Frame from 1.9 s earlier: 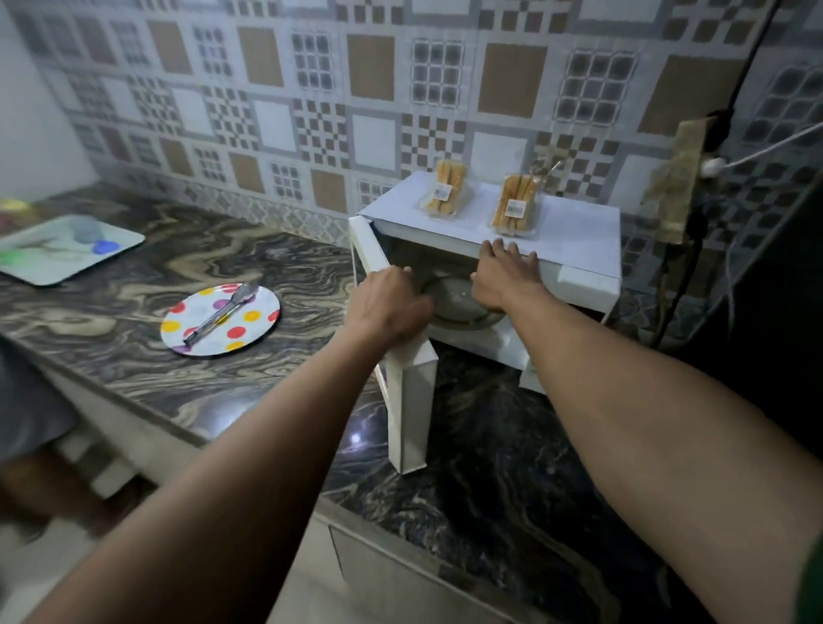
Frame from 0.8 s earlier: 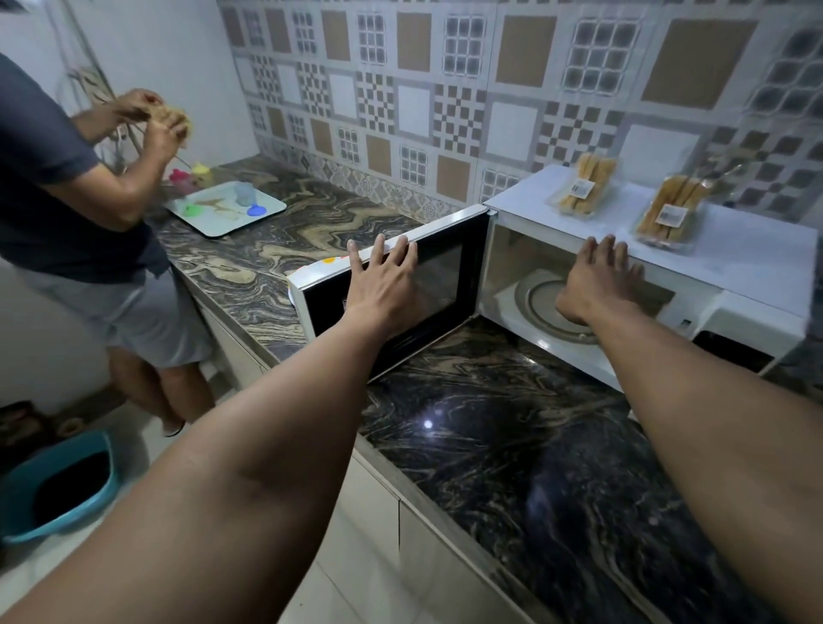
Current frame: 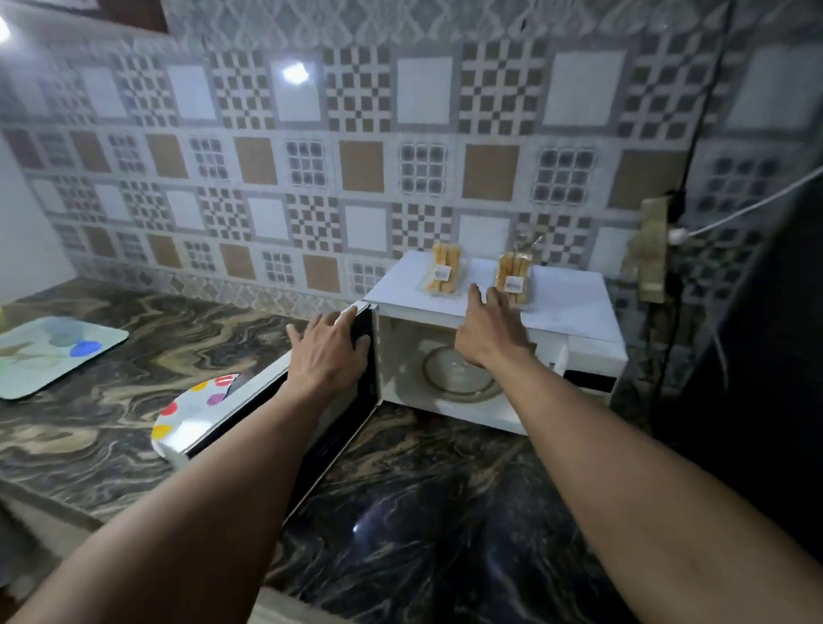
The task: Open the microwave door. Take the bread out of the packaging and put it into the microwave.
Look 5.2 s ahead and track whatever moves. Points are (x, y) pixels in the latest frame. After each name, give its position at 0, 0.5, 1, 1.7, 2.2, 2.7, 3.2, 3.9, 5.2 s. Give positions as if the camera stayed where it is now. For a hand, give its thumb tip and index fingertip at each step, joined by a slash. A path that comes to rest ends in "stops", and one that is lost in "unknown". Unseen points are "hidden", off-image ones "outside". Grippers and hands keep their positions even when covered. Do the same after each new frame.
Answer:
white microwave door with dark window: (302, 418) (284, 411) stops
clear plastic sandwich box: (444, 272) (444, 272) (444, 269) (437, 286) (412, 376) (402, 469) (406, 475) (398, 475) (394, 483)
clear plastic sandwich box: (514, 279) (514, 279) (511, 279) (520, 292) (515, 400) (506, 511) (503, 513) (502, 507) (505, 518)
stack of sandwich bread slices: (444, 268) (444, 268) (443, 264) (437, 280) (408, 367) (400, 461) (404, 471) (397, 469) (393, 478)
stack of sandwich bread slices: (514, 275) (514, 275) (510, 274) (520, 286) (512, 397) (504, 506) (500, 509) (499, 507) (503, 519)
left hand: (365, 335)/(354, 306) (448, 276)/(419, 241) (464, 293)/(422, 258) (456, 313)/(417, 287) (436, 411)/(383, 378) (425, 510)/(383, 478) (422, 519)/(383, 482) (424, 510)/(388, 473) (472, 579)/(480, 587)
right hand: (465, 326)/(477, 282) (488, 278)/(535, 254) (483, 296)/(537, 268) (488, 316)/(546, 292) (468, 432)/(543, 407) (463, 538)/(529, 520) (471, 530)/(524, 524) (472, 523)/(528, 497) (502, 555)/(504, 565)

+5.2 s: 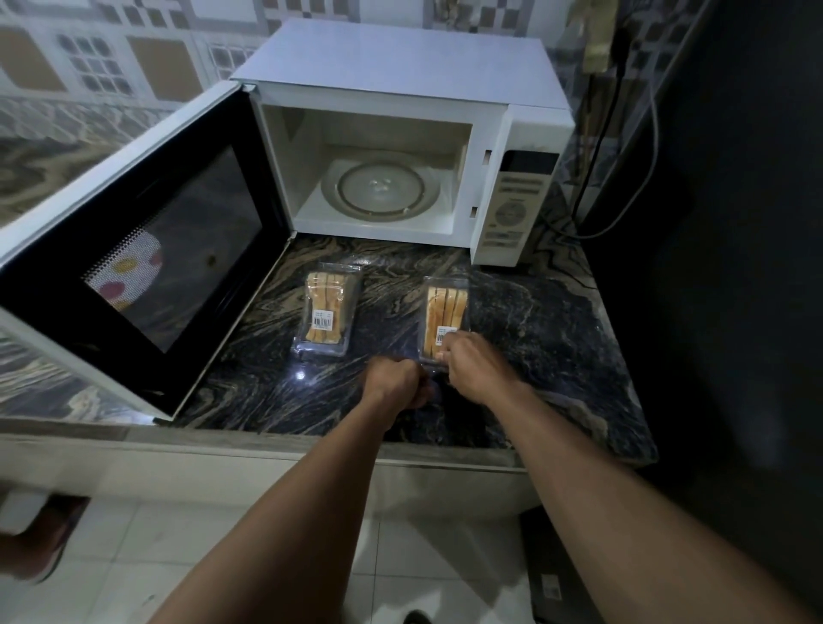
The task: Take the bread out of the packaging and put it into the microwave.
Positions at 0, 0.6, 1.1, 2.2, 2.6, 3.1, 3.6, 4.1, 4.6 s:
clear plastic sandwich box: (445, 322) (449, 322) (449, 319) (447, 293) (450, 291) (457, 300) (458, 320) (451, 326) (451, 326)
stack of sandwich bread slices: (444, 320) (449, 322) (447, 327) (446, 304) (451, 300) (465, 308) (518, 309) (515, 265) (431, 198)
left hand: (418, 377)/(426, 381) (416, 375)/(420, 386) (429, 304)/(442, 262) (429, 241)/(437, 235) (432, 246)/(445, 229) (431, 262)/(448, 238) (435, 287)/(447, 259) (392, 345)/(412, 295) (409, 294)/(403, 274)
right hand: (445, 351)/(447, 359) (458, 334)/(456, 337) (467, 290)/(461, 293) (438, 319)/(464, 313) (447, 314)/(465, 312) (457, 324)/(487, 315) (507, 323)/(537, 320) (502, 282)/(533, 273) (424, 216)/(453, 207)

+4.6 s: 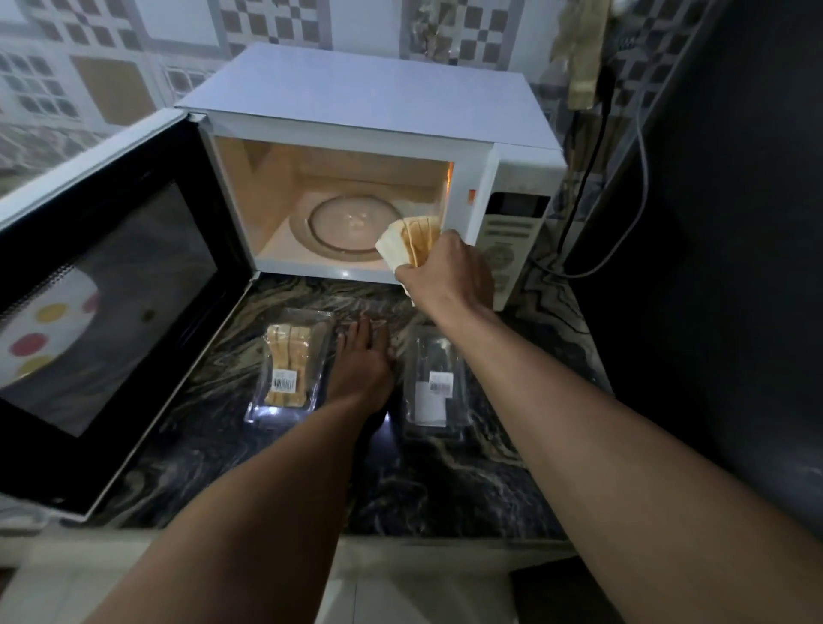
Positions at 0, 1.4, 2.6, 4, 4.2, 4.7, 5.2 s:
stack of sandwich bread slices: (410, 246) (383, 201) (382, 213) stops
left hand: (387, 345)/(380, 320) (394, 328)/(386, 298) (377, 405)/(390, 368) (256, 422)/(258, 428) (256, 425)/(259, 424) (230, 399)/(221, 381) (248, 328)/(257, 323)
right hand: (402, 265)/(435, 254) (387, 203)/(378, 209) (392, 295)/(388, 277) (303, 420)/(297, 402) (296, 419)/(298, 396) (293, 372)/(287, 363) (312, 371)/(336, 323)

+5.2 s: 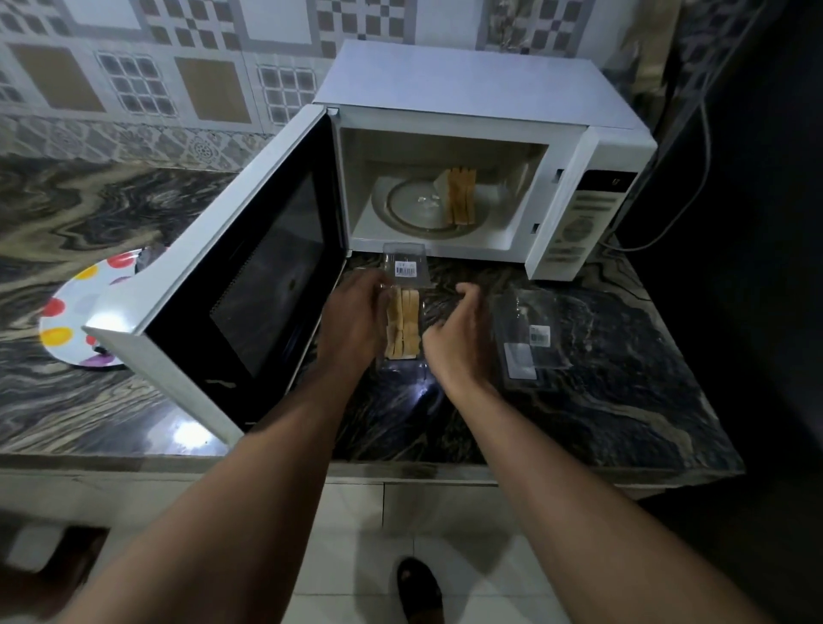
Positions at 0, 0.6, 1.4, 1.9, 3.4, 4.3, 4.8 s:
clear plastic sandwich box: (404, 315) (403, 292) (392, 306) (382, 324) (374, 333) stops
stack of sandwich bread slices: (403, 323) (403, 306) (411, 305) (445, 307) (458, 215) (427, 182) (425, 197)
left hand: (386, 291)/(391, 286) (389, 236)/(393, 231) (368, 248)/(377, 233) (356, 288)/(364, 263) (451, 287)/(440, 286) (449, 299)/(437, 274) (459, 361)/(455, 330)
right hand: (436, 327)/(454, 286) (390, 319)/(414, 306) (397, 321)/(421, 309) (439, 324)/(464, 309) (449, 227)/(472, 212) (431, 176)/(428, 192) (431, 243)/(434, 243)

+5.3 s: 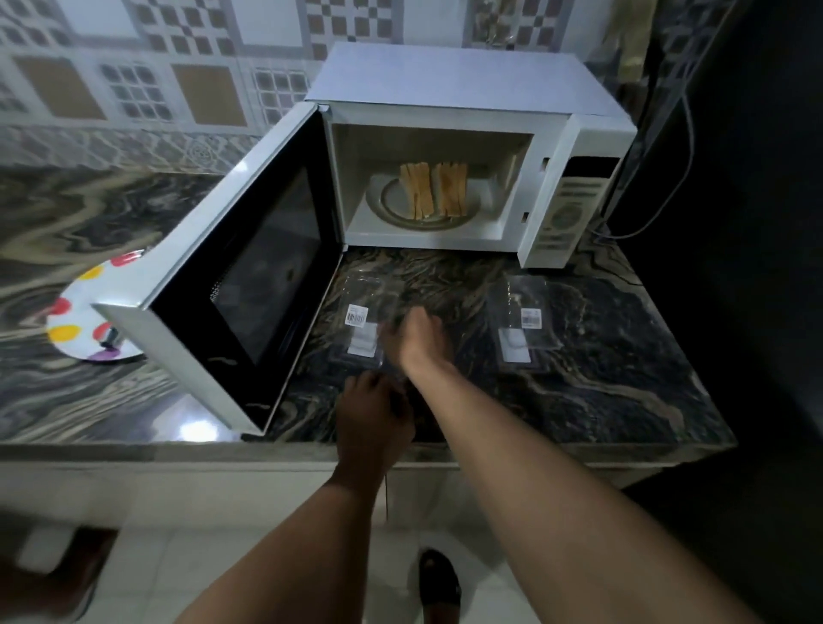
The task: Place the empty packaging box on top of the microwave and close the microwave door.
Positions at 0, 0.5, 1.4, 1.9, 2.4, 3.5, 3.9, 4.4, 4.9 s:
clear plastic sandwich box: (368, 322) (372, 319) (390, 320) (388, 317) (392, 316) (392, 316) (395, 305) (397, 308) (405, 203)
clear plastic sandwich box: (523, 322) (523, 322) (523, 322) (523, 322) (540, 320) (497, 319) (500, 308) (497, 312) (534, 227)
left hand: (395, 406)/(397, 405) (351, 382)/(349, 388) (370, 351)/(366, 353) (371, 335)/(359, 337) (471, 319)/(470, 324) (487, 355)/(482, 355) (433, 320)/(381, 301) (428, 332)/(373, 315) (446, 235)/(374, 222)
right hand: (391, 326)/(393, 334) (365, 334)/(391, 311) (397, 352)/(401, 346) (417, 338)/(417, 338) (534, 303)/(537, 283) (518, 349)/(519, 338) (474, 322)/(534, 297) (473, 342)/(524, 321) (501, 273)/(576, 241)

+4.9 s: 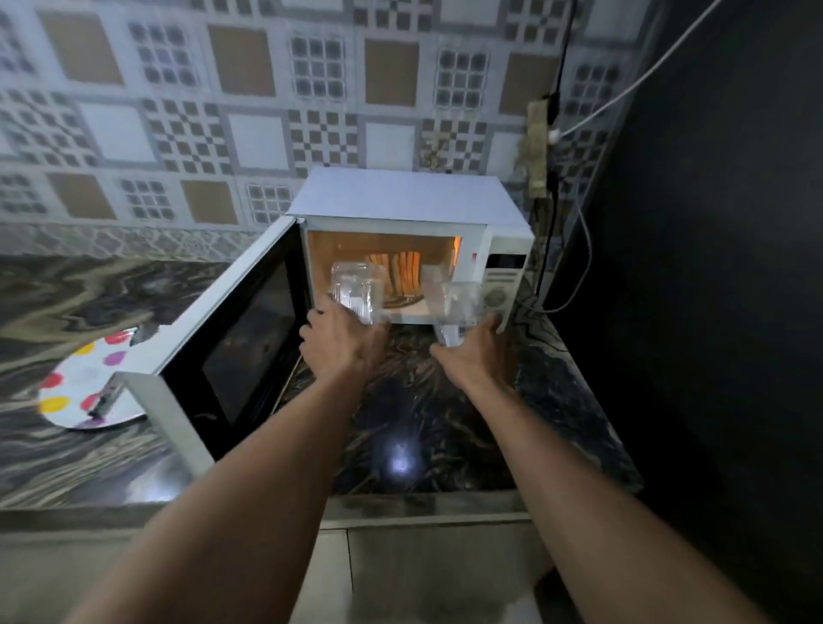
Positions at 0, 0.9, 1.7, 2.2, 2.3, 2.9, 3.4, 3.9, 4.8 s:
white microwave door with dark window: (238, 345) (238, 345) (238, 345) (238, 345) (238, 345) (238, 356) (302, 343) (368, 304) (378, 280)
clear plastic sandwich box: (358, 293) (372, 184) stops
clear plastic sandwich box: (454, 310) (440, 185) stops
left hand: (387, 317)/(333, 308) (393, 202)/(353, 190) (399, 189)/(345, 171) (335, 198)/(298, 174) (317, 207)/(285, 189) (228, 269)/(245, 255) (288, 268)/(297, 262) (387, 252)/(369, 232) (432, 232)/(406, 216)
right hand: (431, 344)/(486, 320) (425, 197)/(466, 179) (421, 191)/(468, 164) (404, 209)/(434, 168) (389, 222)/(419, 178) (208, 299)/(243, 275) (285, 341)/(302, 294) (436, 286)/(432, 241) (448, 231)/(462, 231)

